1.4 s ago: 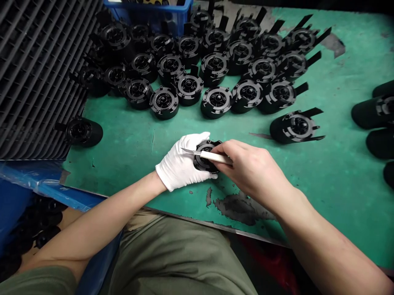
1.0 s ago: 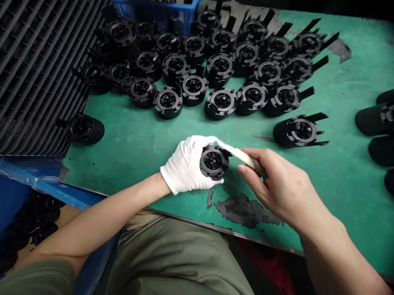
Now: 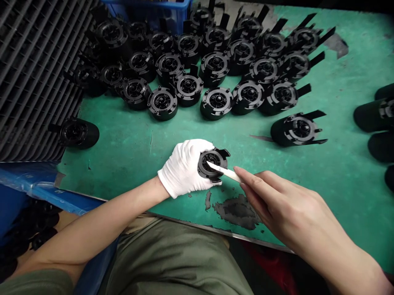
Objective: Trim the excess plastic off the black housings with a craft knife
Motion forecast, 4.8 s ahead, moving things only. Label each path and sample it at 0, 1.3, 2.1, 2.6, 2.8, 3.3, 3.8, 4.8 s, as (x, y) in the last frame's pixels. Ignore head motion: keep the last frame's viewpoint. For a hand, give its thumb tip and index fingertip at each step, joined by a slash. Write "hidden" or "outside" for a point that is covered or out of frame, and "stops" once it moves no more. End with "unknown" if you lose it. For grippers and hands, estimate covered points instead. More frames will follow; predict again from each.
black cylindrical plastic housing: (212, 164) (215, 172) (215, 173) (216, 173) (217, 174) (217, 172) stops
white-handled craft knife: (230, 174) (220, 182) (221, 184) (226, 187) (260, 189) (257, 187) (251, 180) (244, 173)
left hand: (221, 181)/(214, 154) (215, 188)/(228, 149) (219, 189)/(227, 151) (226, 188)/(227, 151) (220, 187)/(227, 153) (226, 200)/(218, 153) (208, 175)/(229, 158) (220, 201)/(226, 158)
right hand: (246, 188)/(237, 171) (235, 172)/(220, 169) (227, 174)/(223, 176) (235, 175)/(228, 176) (250, 183)/(243, 180) (257, 196)/(253, 177) (259, 190)/(252, 177) (264, 177)/(244, 170)

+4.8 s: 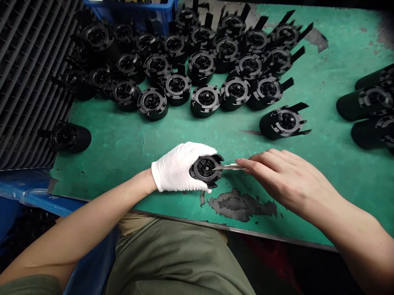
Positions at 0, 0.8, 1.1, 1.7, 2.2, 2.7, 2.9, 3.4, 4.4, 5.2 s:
white-handled craft knife: (235, 167) (235, 167) (234, 167) (235, 171) (244, 178) (232, 185) (231, 184) (229, 180) (229, 168) (229, 169)
right hand: (255, 169)/(236, 164) (248, 170)/(236, 163) (257, 168)/(237, 162) (258, 177)/(240, 168) (251, 185)/(246, 177) (239, 195)/(230, 177) (239, 197)/(228, 174) (247, 197)/(230, 175) (256, 166)/(225, 163) (257, 164)/(225, 164)

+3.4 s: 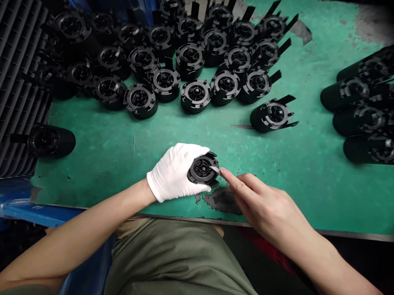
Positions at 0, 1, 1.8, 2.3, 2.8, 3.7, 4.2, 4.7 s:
white-handled craft knife: (223, 175) (222, 163) (222, 164) (222, 170) (227, 172) (224, 171) (223, 167) (224, 162)
right hand: (240, 190)/(223, 170) (248, 159)/(218, 159) (248, 158)/(218, 160) (253, 179)/(226, 167) (237, 183)/(229, 167) (254, 187)/(228, 169) (255, 172)/(224, 162) (249, 162)/(221, 157)

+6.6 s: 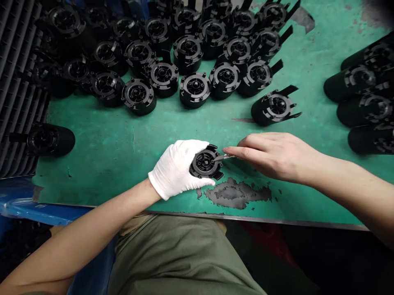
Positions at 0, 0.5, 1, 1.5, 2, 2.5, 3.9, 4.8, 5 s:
black cylindrical plastic housing: (206, 162) (206, 162) (206, 162) (224, 174) (226, 186) (212, 155) (204, 154) stops
white-handled craft knife: (228, 157) (225, 158) (230, 159) (242, 156) (248, 172) (260, 154) (222, 160) stops
left hand: (219, 187)/(209, 145) (219, 187)/(210, 146) (219, 184)/(209, 144) (215, 194)/(204, 139) (227, 199)/(230, 160) (221, 175)/(209, 130) (207, 178)/(212, 136) stops
right hand: (247, 151)/(225, 151) (256, 155)/(227, 151) (251, 156)/(228, 152) (245, 166)/(236, 150) (248, 178)/(242, 167) (256, 164)/(252, 150) (244, 164)/(229, 158) (237, 164)/(227, 155) (245, 160)/(226, 155)

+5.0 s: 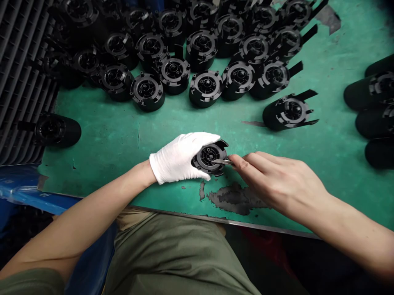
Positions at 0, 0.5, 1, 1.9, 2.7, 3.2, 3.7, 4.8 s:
black cylindrical plastic housing: (211, 157) (209, 157) (210, 157) (210, 155) (210, 155) (213, 154) (217, 158) (218, 159)
white-handled craft knife: (228, 162) (226, 160) (227, 162) (229, 163) (233, 155) (244, 157) (248, 154) (245, 161)
left hand: (212, 183)/(220, 138) (212, 185)/(221, 139) (212, 184)/(220, 139) (214, 182)/(214, 137) (212, 182)/(216, 130) (221, 187)/(217, 130) (215, 181)/(232, 133) (222, 185)/(231, 138)
right hand: (253, 165)/(233, 159) (250, 159)/(228, 157) (244, 157)/(230, 161) (246, 164)/(239, 163) (244, 152)/(237, 152) (253, 164)/(248, 154) (256, 159)/(248, 148) (276, 163)/(246, 154)

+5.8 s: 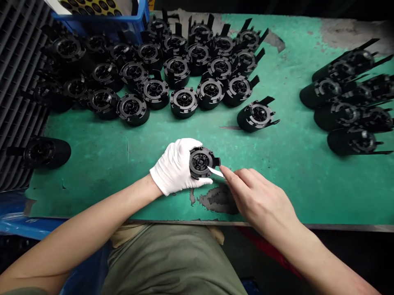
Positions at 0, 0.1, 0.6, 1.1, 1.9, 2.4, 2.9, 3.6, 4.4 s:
black cylindrical plastic housing: (201, 162) (201, 162) (202, 162) (204, 163) (206, 165) (205, 172) stops
white-handled craft knife: (219, 174) (219, 173) (220, 169) (219, 170) (220, 171) (231, 180) (228, 179) (226, 177) (225, 177)
left hand: (215, 185)/(200, 145) (215, 185)/(199, 145) (213, 184)/(200, 145) (211, 180)/(202, 149) (210, 180)/(203, 151) (202, 190)/(215, 149) stops
right hand: (237, 182)/(222, 167) (237, 182)/(221, 169) (238, 178)/(224, 170) (231, 181)/(223, 170) (230, 184)/(224, 171) (235, 185)/(228, 174) (239, 186)/(230, 174) (244, 188)/(230, 175) (247, 182)/(228, 173)

